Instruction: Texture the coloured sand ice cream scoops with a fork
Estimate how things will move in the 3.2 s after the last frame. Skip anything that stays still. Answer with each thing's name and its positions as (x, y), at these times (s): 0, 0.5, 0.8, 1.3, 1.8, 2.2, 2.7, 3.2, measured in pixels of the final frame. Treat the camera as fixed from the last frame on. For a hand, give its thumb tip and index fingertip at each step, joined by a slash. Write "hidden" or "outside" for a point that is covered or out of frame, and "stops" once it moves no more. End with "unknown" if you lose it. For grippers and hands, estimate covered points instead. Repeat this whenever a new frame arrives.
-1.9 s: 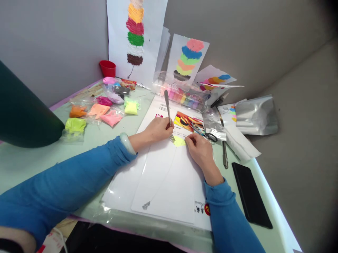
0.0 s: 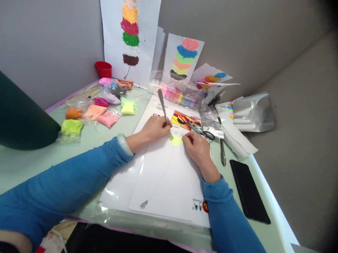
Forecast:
metal fork: (165, 116) (166, 117) (167, 118) (187, 119) (198, 129) (201, 132) (203, 130) (201, 132)
left hand: (167, 127)/(171, 127) (168, 128)/(171, 128) (171, 129)/(173, 130) (179, 132)/(178, 138) (179, 137)/(176, 144) (173, 128)/(174, 133) (167, 132)/(168, 134) (167, 131)/(168, 133)
right hand: (185, 137)/(184, 139) (185, 137)/(184, 139) (185, 137)/(184, 139) (190, 131)/(187, 131) (190, 131)/(188, 135) (198, 127)/(193, 133) (196, 130)/(194, 135) (192, 130)/(189, 137)

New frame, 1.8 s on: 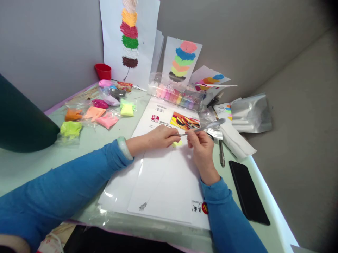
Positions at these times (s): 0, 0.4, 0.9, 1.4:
left hand: (178, 139)/(176, 145) (172, 129)/(173, 134) (166, 133)/(167, 135) (166, 133)/(167, 135)
right hand: (189, 132)/(187, 137) (197, 128)/(192, 135) (195, 131)/(193, 136) (191, 132)/(188, 138)

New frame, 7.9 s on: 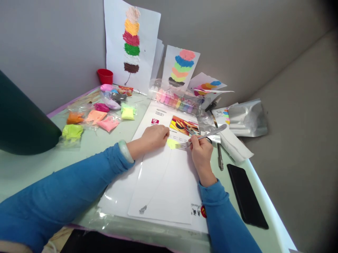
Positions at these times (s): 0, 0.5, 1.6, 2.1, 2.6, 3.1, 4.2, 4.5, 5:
metal fork: (203, 138) (202, 137) (206, 137) (196, 140) (174, 121) (153, 121) (159, 126) (155, 127) (158, 128)
left hand: (165, 136)/(166, 138) (165, 136)/(166, 138) (166, 135)/(167, 137) (179, 144)/(182, 141) (174, 124)/(175, 130) (161, 114)/(164, 123) (180, 130)/(176, 134) (174, 131)/(174, 133) (168, 135)/(169, 136)

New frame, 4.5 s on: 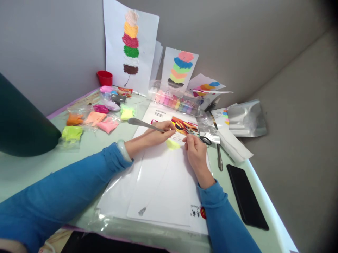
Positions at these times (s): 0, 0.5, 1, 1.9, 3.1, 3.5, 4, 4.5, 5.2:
left hand: (174, 132)/(173, 134) (167, 136)/(169, 137) (167, 138)/(168, 139) (164, 136)/(165, 138) stops

